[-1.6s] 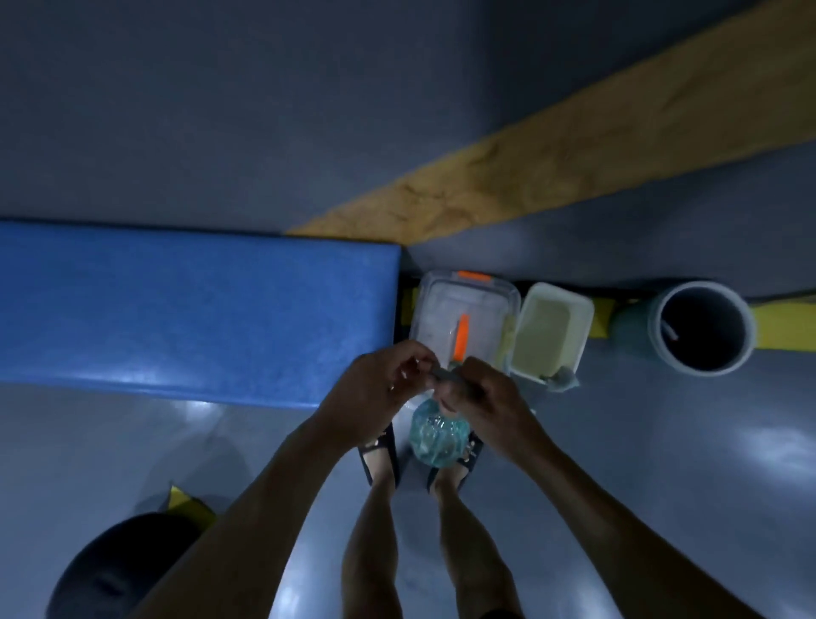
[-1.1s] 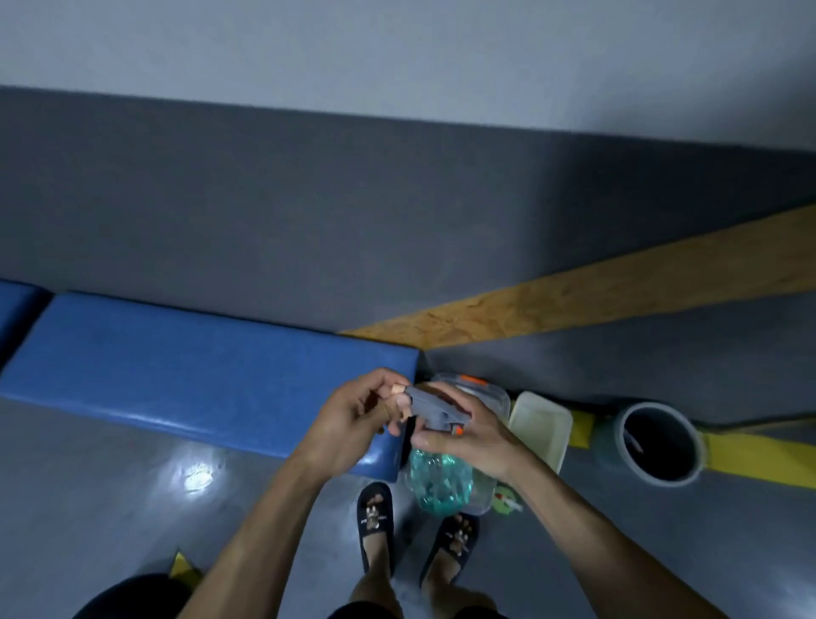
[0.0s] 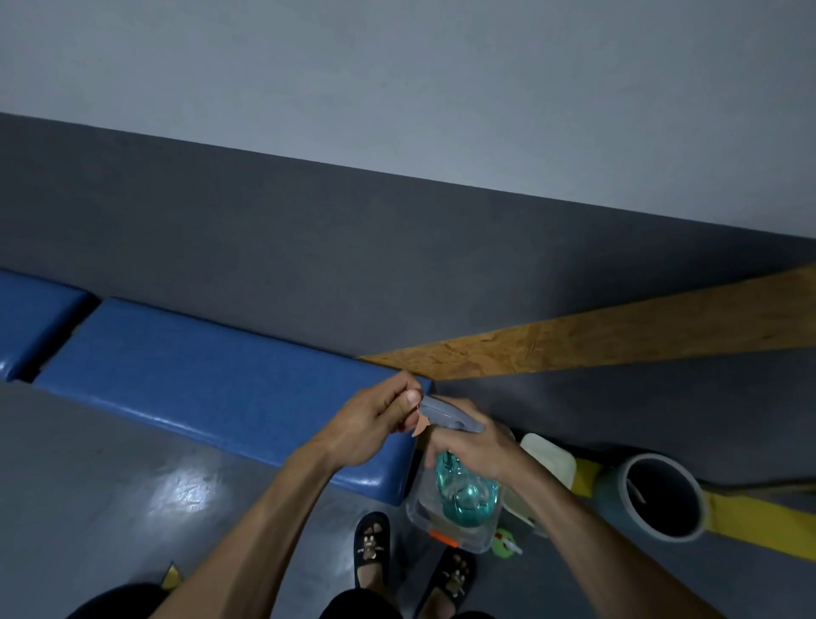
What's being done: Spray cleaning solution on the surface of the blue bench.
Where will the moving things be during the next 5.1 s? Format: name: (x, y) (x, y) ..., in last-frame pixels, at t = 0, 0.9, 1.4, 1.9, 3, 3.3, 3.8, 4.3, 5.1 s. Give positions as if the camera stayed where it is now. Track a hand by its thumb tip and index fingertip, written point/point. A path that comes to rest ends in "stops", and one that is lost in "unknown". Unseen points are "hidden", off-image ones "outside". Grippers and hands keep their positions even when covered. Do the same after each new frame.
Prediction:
teal spray bottle with gray trigger head: (462, 473) (465, 514) (445, 547) (447, 496) (398, 509) (396, 457) (333, 499) (316, 514) (351, 427)
left hand: (419, 390)/(410, 411) (350, 455)/(357, 486) (334, 482)/(342, 504) (326, 490)/(337, 505) (294, 496)/(305, 511) (269, 485)/(279, 499) (217, 474)/(227, 485) (196, 483)/(208, 496) (226, 434)/(237, 447)
right hand: (436, 447)/(421, 437) (434, 485)/(439, 488) (421, 517)/(423, 519) (430, 470)/(435, 473) (377, 487)/(382, 488) (379, 422)/(382, 425) (313, 465)/(316, 464) (299, 483)/(304, 481) (339, 397)/(339, 401)

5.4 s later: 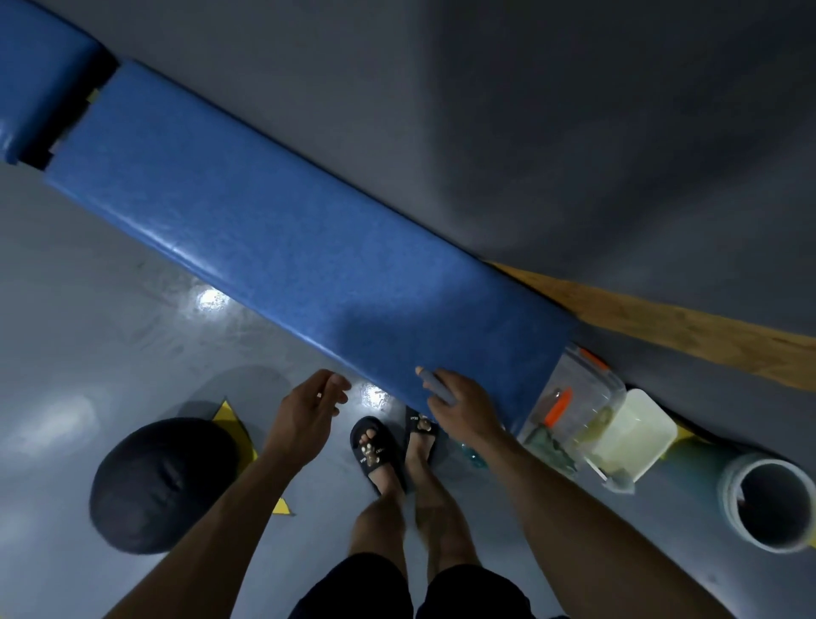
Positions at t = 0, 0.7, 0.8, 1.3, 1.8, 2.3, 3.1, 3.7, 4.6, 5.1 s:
teal spray bottle with gray trigger head: (462, 428) (463, 384) (475, 364) (447, 374) (344, 405) (376, 324) (258, 371) (300, 269) (218, 285) (234, 222)
left hand: (336, 376)/(346, 391) (322, 375)/(337, 390) (322, 371)/(338, 385) (299, 369)/(315, 385) (207, 364)/(227, 382) (173, 343)/(196, 362) (92, 329)/(121, 346) (99, 288)/(118, 304) (67, 266)/(87, 284) (3, 223)/(45, 253)
right hand: (432, 395)/(427, 384) (435, 342)/(440, 345) (449, 320)/(452, 325) (422, 328)/(426, 335) (317, 362)/(318, 363) (360, 270)/(365, 279) (235, 325)/(240, 330) (289, 219)/(285, 229) (179, 263)/(183, 262) (219, 183)/(216, 189)

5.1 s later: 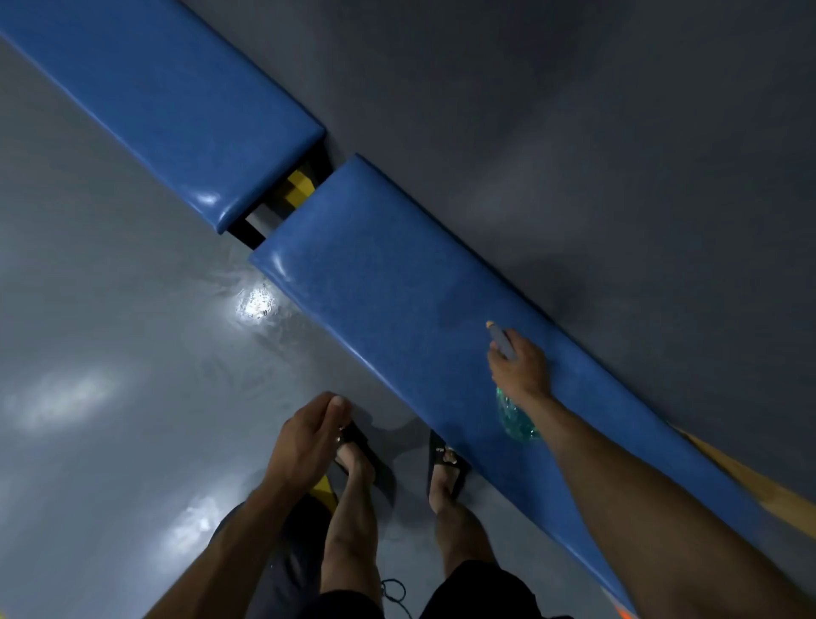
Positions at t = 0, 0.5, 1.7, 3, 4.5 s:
teal spray bottle with gray trigger head: (514, 400) (425, 412) (410, 343) (358, 269) (251, 157)
left hand: (338, 396)/(348, 417) (277, 363)/(293, 380) (242, 288)/(260, 305) (193, 236)/(208, 251) (32, 125)/(56, 147)
right hand: (496, 350)/(496, 358) (401, 369)/(404, 370) (391, 301)/(396, 303) (342, 234)/(342, 236) (240, 114)/(248, 120)

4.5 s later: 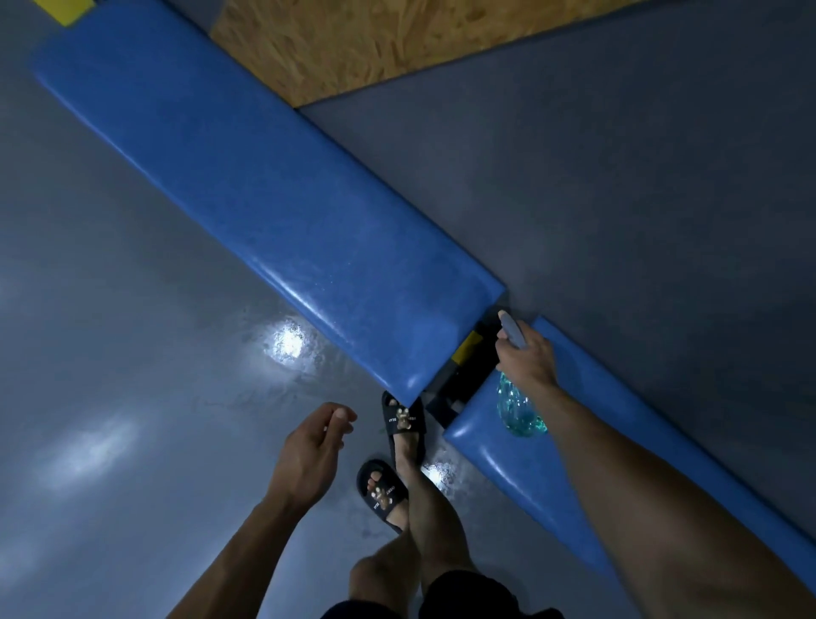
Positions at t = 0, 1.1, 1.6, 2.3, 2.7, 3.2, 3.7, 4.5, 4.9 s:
teal spray bottle with gray trigger head: (518, 392) (461, 369) (398, 390) (362, 323) (293, 351) (311, 309) (354, 239) (281, 273) (296, 199)
left hand: (339, 409)/(355, 424) (325, 343)/(340, 359) (269, 339)/(286, 357) (173, 310)/(191, 332) (126, 299)/(157, 325) (133, 268)/(153, 291) (176, 218)/(194, 240) (144, 196)/(159, 216) (115, 185)/(126, 201)
right hand: (502, 343)/(500, 341) (432, 327)/(433, 328) (374, 347)/(378, 346) (344, 272)/(347, 274) (275, 311)/(279, 309) (296, 265)/(303, 266) (340, 189)/(341, 192) (267, 242)/(271, 238) (285, 158)/(284, 161)

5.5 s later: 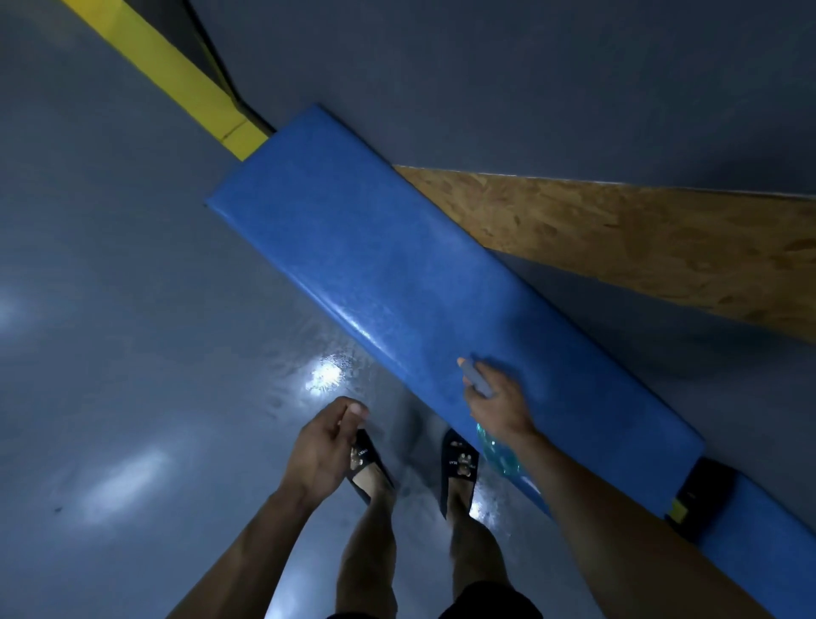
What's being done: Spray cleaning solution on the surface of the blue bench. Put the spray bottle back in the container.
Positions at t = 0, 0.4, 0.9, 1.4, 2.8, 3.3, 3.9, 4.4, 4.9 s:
teal spray bottle with gray trigger head: (495, 437) (436, 425) (455, 301) (374, 323) (259, 263) (293, 177) (238, 80) outside hidden
left hand: (356, 406)/(366, 420) (293, 386)/(307, 402) (261, 311)/(278, 333) (236, 255)/(254, 277) (115, 204)/(132, 223) (80, 167)/(98, 186) outside unknown
right hand: (469, 389)/(464, 387) (413, 378)/(416, 378) (437, 250)/(437, 251) (336, 283)/(338, 282) (236, 222)/(243, 220) (279, 125)/(279, 125) (195, 3)/outside outside outside

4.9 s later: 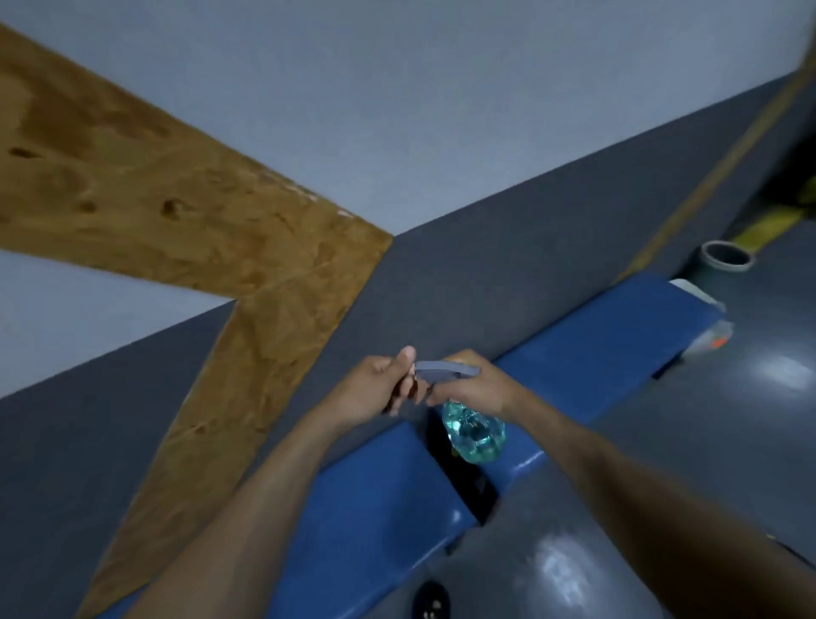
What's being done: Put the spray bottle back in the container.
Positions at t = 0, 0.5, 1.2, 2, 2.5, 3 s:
teal spray bottle with gray trigger head: (469, 421) (625, 335) outside (756, 233) (716, 279) (699, 281)
left hand: (413, 346)/(404, 394) (596, 276)/(579, 300) (815, 202)/(787, 225) (741, 213)/(740, 223) (691, 268)/(698, 267) (684, 272)/(689, 274)
right hand: (433, 400)/(425, 400) (600, 318)/(589, 315) (796, 245)/(782, 242) (751, 227)/(743, 230) (714, 276)/(708, 276) (701, 276)/(699, 277)

